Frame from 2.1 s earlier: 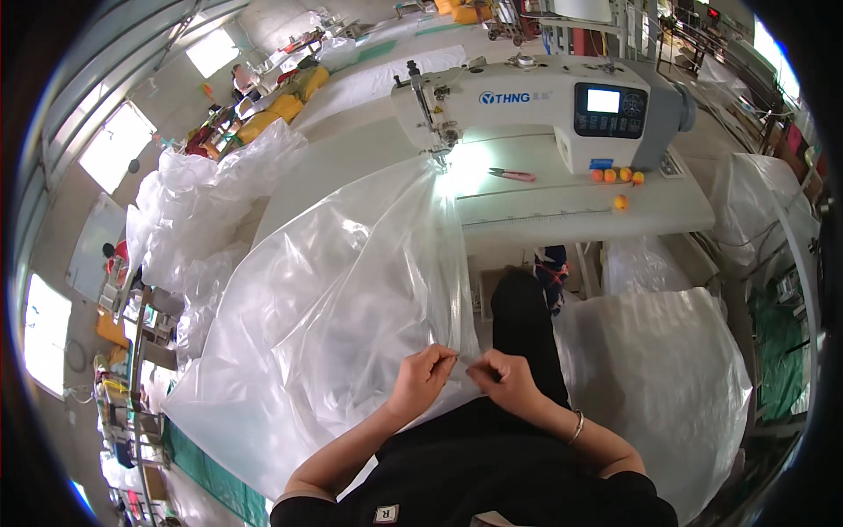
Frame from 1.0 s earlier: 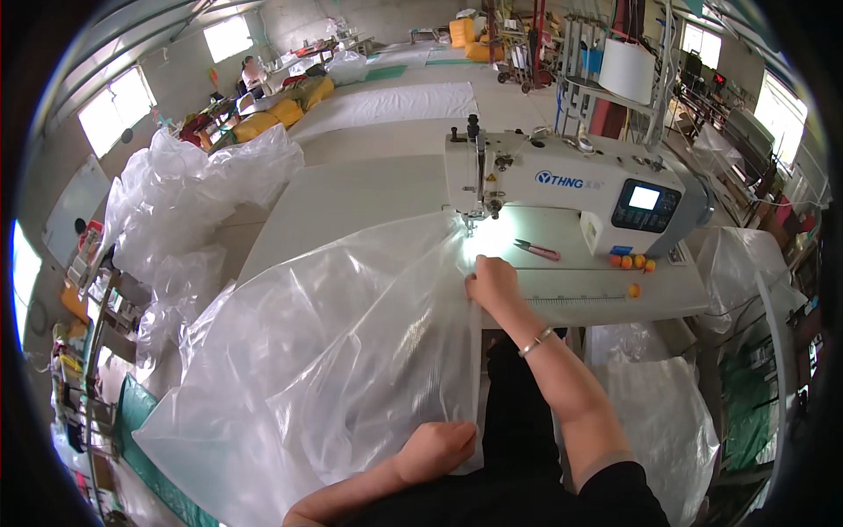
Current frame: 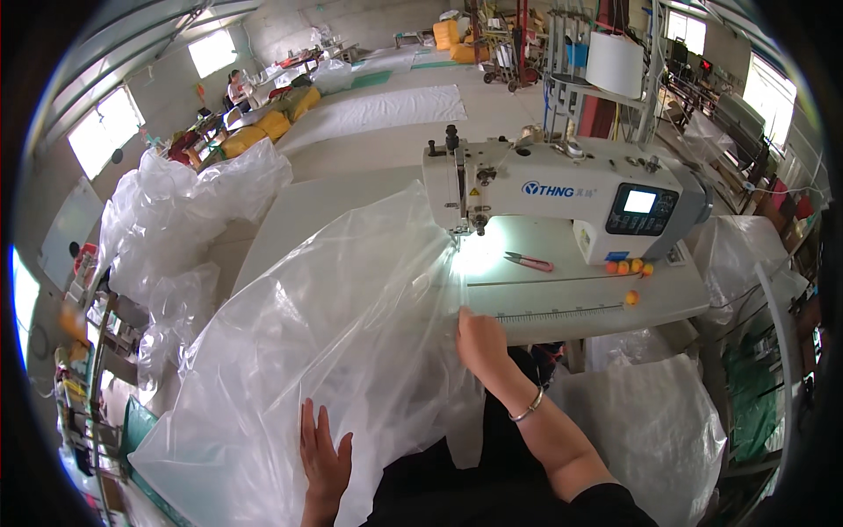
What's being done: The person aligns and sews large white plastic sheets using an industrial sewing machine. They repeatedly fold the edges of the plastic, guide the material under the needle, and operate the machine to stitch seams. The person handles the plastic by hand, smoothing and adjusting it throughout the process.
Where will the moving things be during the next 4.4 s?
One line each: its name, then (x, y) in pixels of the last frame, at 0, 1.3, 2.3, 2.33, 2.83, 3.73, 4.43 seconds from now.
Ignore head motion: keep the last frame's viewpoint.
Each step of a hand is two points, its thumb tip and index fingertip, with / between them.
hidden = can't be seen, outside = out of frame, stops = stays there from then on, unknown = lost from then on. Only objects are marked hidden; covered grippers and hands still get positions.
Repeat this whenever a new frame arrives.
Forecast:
large translucent white plastic sheet: (323, 362) (287, 387) (319, 390) (318, 392) (317, 403) (314, 392) (310, 373)
left hand: (351, 437)/(323, 409) (257, 506)/(250, 475) (439, 444)/(441, 425) (440, 444)/(441, 423) (459, 425)/(454, 413) (479, 417)/(481, 411) (460, 424)/(462, 419)
right hand: (464, 327)/(466, 317) (426, 367)/(403, 350) (484, 392)/(476, 393) (489, 389)/(482, 390) (467, 428)/(458, 416) (432, 380)/(417, 362) (466, 323)/(470, 306)

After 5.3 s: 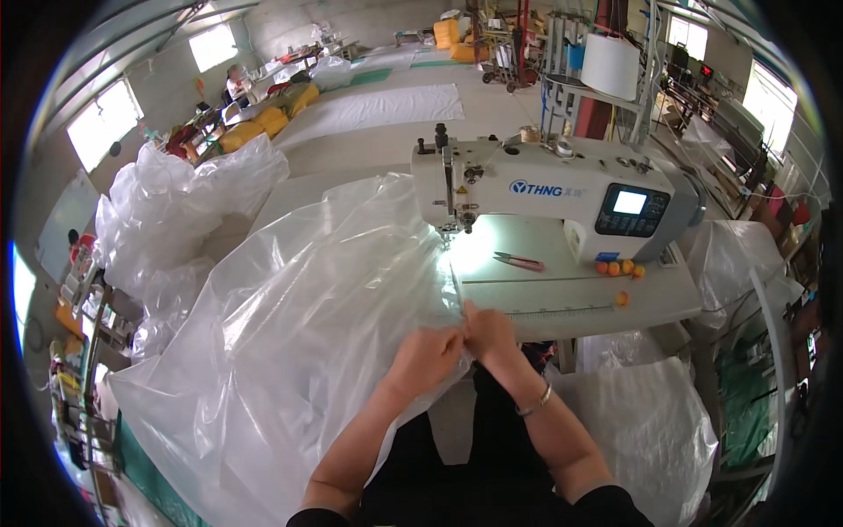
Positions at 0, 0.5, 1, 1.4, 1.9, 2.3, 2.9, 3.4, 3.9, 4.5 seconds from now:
large translucent white plastic sheet: (296, 349) (288, 338) (283, 315) (284, 304) (283, 307) (278, 305) (279, 307) (293, 312) (327, 362) (288, 387)
left hand: (459, 341)/(459, 337) (437, 317)/(442, 301) (434, 270)/(435, 253) (435, 248)/(436, 234) (433, 244)/(433, 232) (433, 243)/(433, 229) (433, 243)/(433, 228) (335, 236)/(340, 215) (293, 401)/(301, 402) (263, 464)/(262, 453)
right hand: (467, 322)/(467, 309) (447, 341)/(452, 333) (438, 300)/(449, 291) (435, 282)/(446, 271) (462, 272)/(464, 268) (445, 268)/(451, 265) (446, 271)/(456, 275) (451, 262)/(458, 268) (460, 246)/(471, 246) (409, 388)/(408, 372)

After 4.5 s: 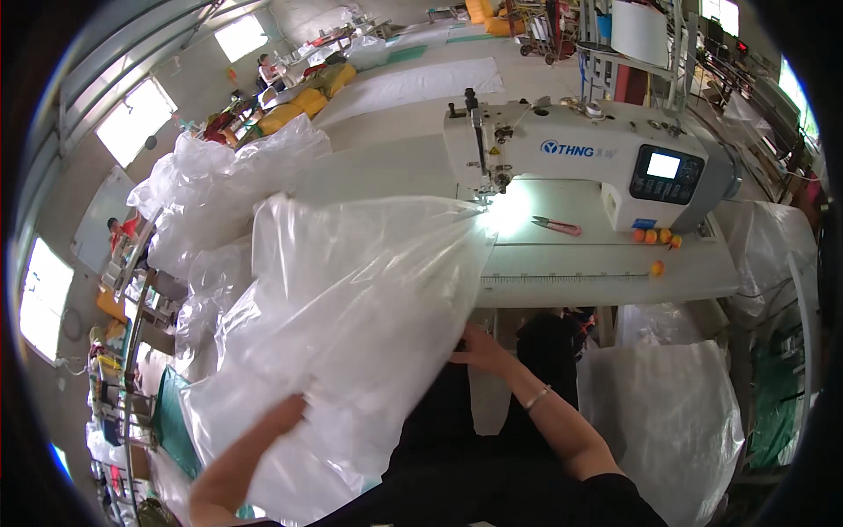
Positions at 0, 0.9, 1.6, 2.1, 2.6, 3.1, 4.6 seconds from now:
large translucent white plastic sheet: (336, 343) (290, 293) (317, 322) (308, 330) (353, 316) (345, 318) (247, 353)
left hand: (303, 418)/(304, 407) (281, 376)/(273, 360) (227, 295)/(225, 286) (244, 307)/(238, 297) (367, 380)/(371, 364) (356, 369)/(346, 342) (185, 269)/(168, 241)
right hand: (454, 348)/(454, 332) (410, 329)/(426, 308) (398, 429)/(385, 411) (420, 339)/(417, 329) (544, 347)/(538, 357) (511, 322)/(502, 331) (536, 328)/(540, 322)

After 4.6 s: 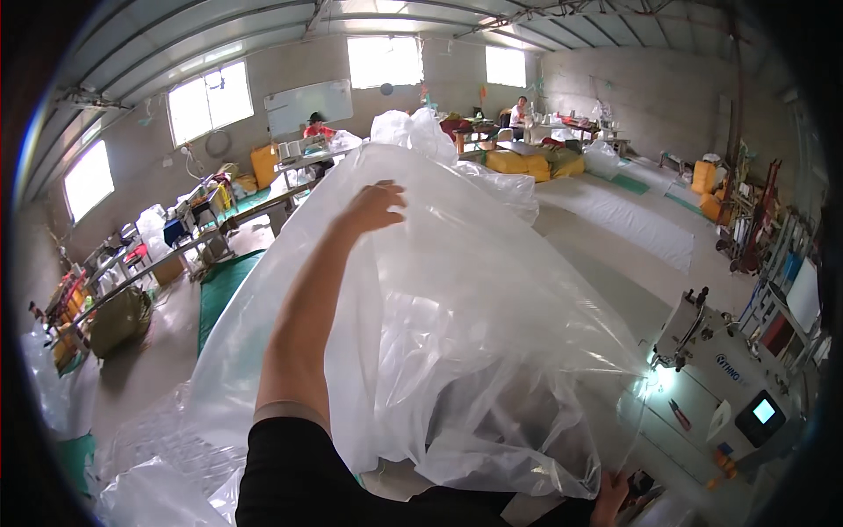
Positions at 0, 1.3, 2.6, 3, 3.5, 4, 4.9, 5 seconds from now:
large translucent white plastic sheet: (415, 329) (515, 366) (531, 359) (521, 362) (510, 367) (517, 365) (494, 365) (494, 367)
left hand: (414, 223)/(418, 190) (549, 415)/(550, 403) (606, 442)/(594, 444) (551, 490)/(549, 482) (595, 413)/(611, 393) (641, 391)/(642, 386) stops
right hand: (611, 477)/(614, 475) (567, 493)/(559, 495) (624, 407)/(621, 408) (572, 441)/(564, 439) (580, 460)/(565, 463) (586, 474)/(573, 476) (654, 386)/(654, 393) (651, 388)/(652, 390)

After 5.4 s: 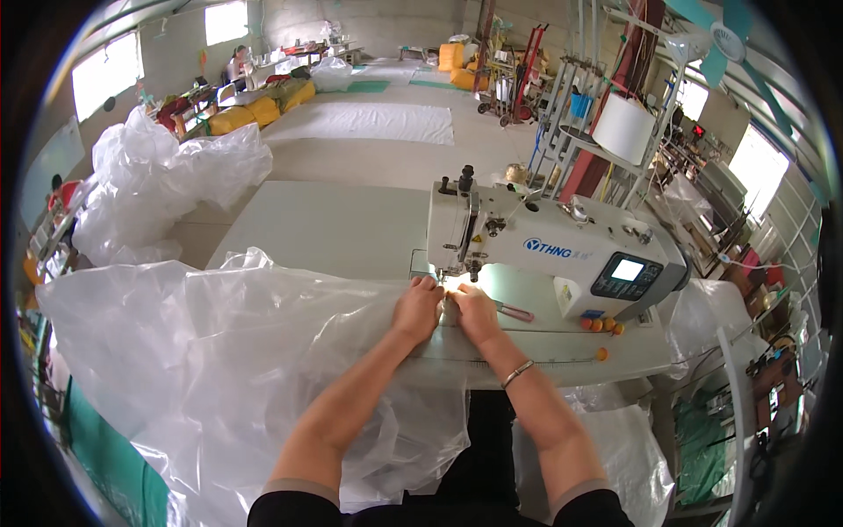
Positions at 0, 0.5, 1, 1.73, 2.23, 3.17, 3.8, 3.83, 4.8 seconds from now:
large translucent white plastic sheet: (263, 375) (262, 382) (260, 384) (255, 382) (259, 385) (256, 382) (269, 371) (269, 370) (280, 382)
left hand: (435, 304)/(441, 298) (438, 304)/(442, 301) (439, 306)/(443, 303) (437, 307)/(443, 300) (435, 295)/(442, 287) (438, 298)/(435, 298) (436, 304)/(432, 301) (436, 304)/(432, 301) (316, 480)/(324, 453)
right hand: (455, 300)/(455, 298) (457, 293)/(460, 295) (451, 302)/(453, 302) (450, 305)/(452, 293) (450, 314)/(448, 303) (449, 323)/(453, 319) (429, 330)/(430, 321) (429, 330)/(430, 321) (466, 370)/(469, 353)

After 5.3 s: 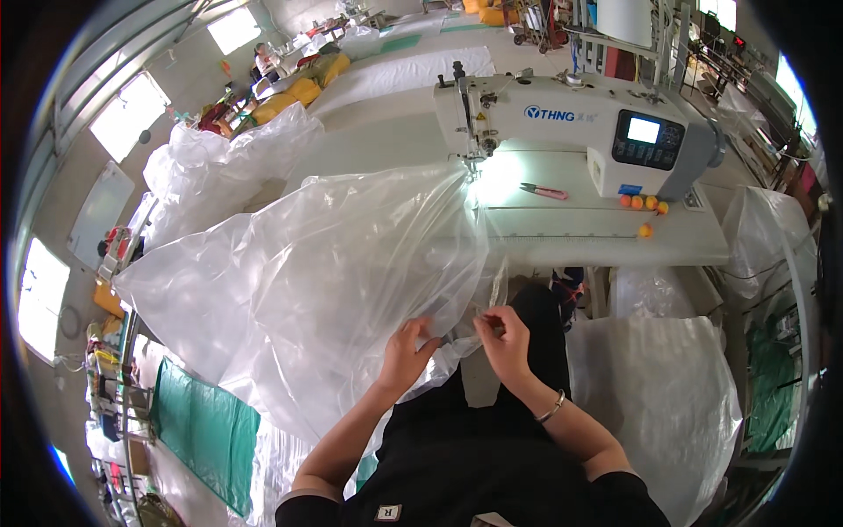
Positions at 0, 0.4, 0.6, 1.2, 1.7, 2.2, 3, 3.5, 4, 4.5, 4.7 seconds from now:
large translucent white plastic sheet: (323, 296) (326, 293) (322, 300) (320, 298) (322, 297) (337, 279) (381, 234) (400, 225) (396, 222) (322, 260) (326, 285)
left hand: (432, 342)/(427, 329) (466, 351)/(463, 342) (459, 364)/(457, 355) (455, 356)/(458, 361) (474, 369)/(463, 367) (475, 374)/(463, 374) (449, 355)/(449, 351) (427, 342)/(433, 346) (428, 338)/(423, 341) (430, 347)/(422, 345) (458, 360)/(451, 361)
right hand: (480, 322)/(489, 311) (455, 359)/(455, 359) (470, 381)/(477, 388) (449, 387)/(457, 380) (454, 339)/(457, 336) (487, 213)/(492, 214) (412, 364)/(409, 362) (439, 324)/(418, 313) (403, 357)/(403, 327) (403, 368)/(399, 357) (471, 293)/(470, 294)

